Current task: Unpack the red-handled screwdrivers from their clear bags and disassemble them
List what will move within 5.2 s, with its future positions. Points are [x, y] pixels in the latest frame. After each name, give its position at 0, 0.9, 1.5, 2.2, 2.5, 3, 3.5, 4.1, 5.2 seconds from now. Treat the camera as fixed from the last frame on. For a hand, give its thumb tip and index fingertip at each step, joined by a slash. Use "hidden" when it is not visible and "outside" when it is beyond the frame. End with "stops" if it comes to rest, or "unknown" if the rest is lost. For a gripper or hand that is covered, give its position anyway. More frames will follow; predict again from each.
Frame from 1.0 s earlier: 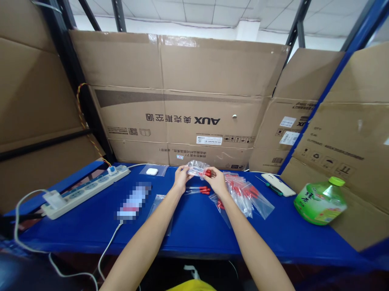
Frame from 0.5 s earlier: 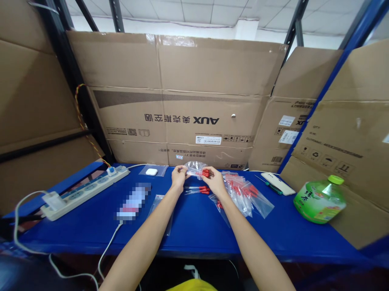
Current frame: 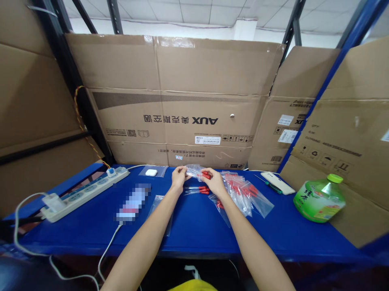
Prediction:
clear zip bag: [194, 171] [196, 165] [193, 167] [169, 164] [174, 163] [180, 163] [192, 164] [201, 164] [193, 168]
bunch of red-handled screwdrivers: [203, 174] [206, 170] [205, 171] [206, 177] [203, 182] stops
left hand: [187, 167]/[186, 168] [204, 173]/[202, 175] [201, 176]/[199, 172] [178, 166]/[173, 166] [182, 168]/[179, 166] [188, 169]/[186, 167] [201, 172]/[200, 169] [196, 165]/[196, 167] [179, 159]/[177, 159]
right hand: [201, 178]/[201, 172] [205, 172]/[206, 168] [201, 174]/[203, 169] [204, 180]/[204, 175] [203, 184]/[199, 182] [208, 181]/[201, 179] [201, 171]/[200, 168] [209, 166]/[212, 168] [206, 169]/[205, 168]

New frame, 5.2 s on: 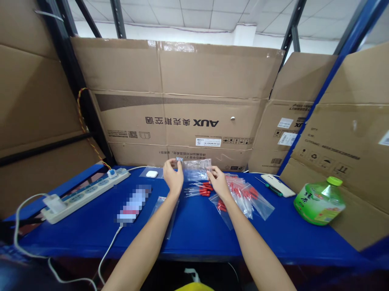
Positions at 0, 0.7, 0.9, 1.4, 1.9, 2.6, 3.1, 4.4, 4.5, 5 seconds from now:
clear zip bag: [194, 170] [196, 187] [197, 190] [197, 190] [196, 186] [193, 184] [193, 187] [168, 213] stops
left hand: [181, 161]/[178, 161] [201, 168]/[201, 170] [204, 171]/[205, 173] [204, 172]/[203, 175] [200, 168]/[199, 171] [198, 166]/[196, 171] [201, 169]/[198, 174] [167, 191]/[165, 180] [179, 182]/[178, 171] [211, 175]/[211, 173]
right hand: [207, 171]/[206, 170] [204, 173]/[202, 174] [204, 173]/[203, 176] [203, 175]/[203, 177] [203, 173]/[203, 176] [204, 174]/[206, 179] [204, 173]/[207, 182] [215, 167]/[211, 177] [216, 167]/[212, 175] [250, 186]/[249, 183]

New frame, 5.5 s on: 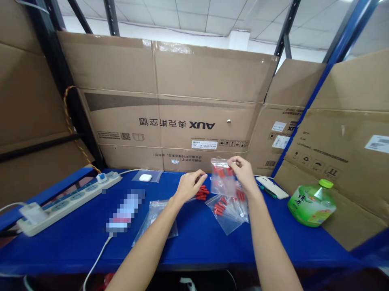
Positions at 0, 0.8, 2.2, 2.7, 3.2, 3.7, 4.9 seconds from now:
clear zip bag: [222, 176] [191, 181] [197, 184] [199, 185] [195, 177] [203, 171] [189, 171]
bunch of red-handled screwdrivers: [222, 174] [191, 180] hidden [200, 186] [197, 176] [204, 172] [194, 174]
left hand: [206, 176]/[206, 179] [189, 170]/[192, 176] [198, 178]/[197, 184] [196, 175]/[194, 180] [192, 170]/[191, 176] [194, 170]/[196, 183] [193, 169]/[191, 168]
right hand: [228, 163]/[228, 165] [195, 175]/[194, 177] [198, 174]/[197, 179] [200, 173]/[200, 179] [198, 177]/[204, 178] [210, 173]/[215, 171] [199, 177]/[199, 170]

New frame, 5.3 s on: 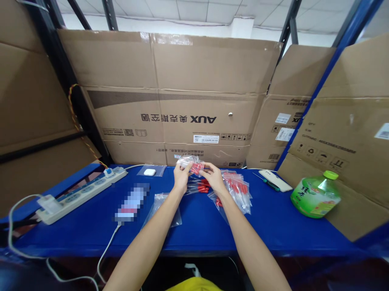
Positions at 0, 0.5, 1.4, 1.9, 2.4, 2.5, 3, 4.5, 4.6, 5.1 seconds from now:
clear zip bag: [190, 165] [190, 166] [189, 165] [181, 164] [177, 163] [178, 162] [193, 162] [199, 171] [200, 172] [193, 186]
bunch of red-handled screwdrivers: [195, 167] [194, 168] [200, 170] [201, 175] [201, 180] [201, 181] [202, 183] [202, 183] [202, 183] hidden
left hand: [194, 163]/[189, 160] [193, 163]/[189, 162] [181, 160]/[181, 161] [173, 162]/[173, 164] [168, 161]/[167, 163] [170, 161]/[169, 163] [189, 161]/[184, 160] [188, 163]/[185, 158] [191, 162]/[190, 157] [200, 168]/[200, 170]
right hand: [199, 172]/[200, 164] [196, 175]/[199, 166] [202, 170]/[204, 166] [203, 174]/[202, 172] [204, 182]/[200, 181] [204, 182]/[200, 180] [202, 168]/[202, 168] [211, 164]/[210, 166] [208, 165]/[207, 166] [200, 170]/[200, 171]

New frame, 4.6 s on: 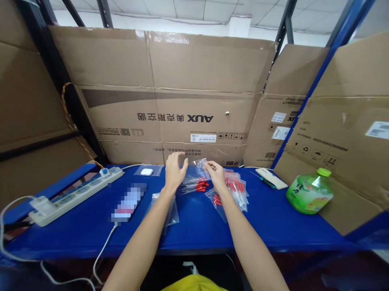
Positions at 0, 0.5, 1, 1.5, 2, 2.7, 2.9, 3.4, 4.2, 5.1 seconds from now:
clear zip bag: [197, 171] [189, 185] [189, 185] [191, 184] [191, 182] [192, 180] [192, 179] [190, 181] [167, 209] [163, 206]
left hand: [188, 161]/[187, 156] [197, 167]/[197, 169] [196, 165]/[196, 168] [196, 165]/[196, 169] [196, 165]/[195, 168] [192, 159]/[192, 164] [187, 157]/[188, 161] [193, 162]/[190, 168] [171, 192]/[162, 184] [171, 204]/[167, 188]
right hand: [205, 164]/[204, 165] [197, 170]/[197, 170] [197, 169]/[197, 171] [197, 169]/[198, 171] [199, 168]/[199, 171] [200, 166]/[205, 175] [201, 165]/[208, 175] [201, 166]/[204, 174] [197, 168]/[204, 180] [239, 182]/[241, 183]

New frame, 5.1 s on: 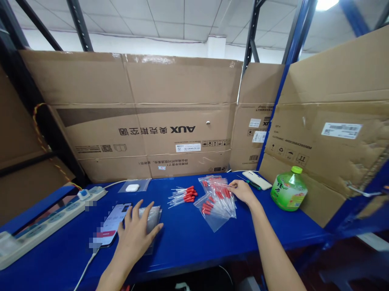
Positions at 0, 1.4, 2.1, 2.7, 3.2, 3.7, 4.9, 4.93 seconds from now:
clear zip bag: [149, 223] [137, 229] stops
clear zip bag of red-handled screwdrivers: [226, 196] [179, 180] [182, 183] [185, 178] [184, 177] [187, 165] [179, 173] [179, 173]
left hand: [158, 220]/[154, 203] [179, 171]/[179, 177] [180, 173]/[181, 180] [182, 172]/[182, 179] [180, 172]/[181, 175] [178, 168]/[183, 175] [181, 171]/[179, 171] [182, 172]/[180, 171]
right hand: [227, 188]/[229, 189] [180, 178]/[179, 176] [185, 176]/[184, 179] [190, 174]/[189, 177] [190, 179]/[182, 173] [195, 172]/[193, 164] [183, 180]/[182, 173] [183, 180]/[182, 173]

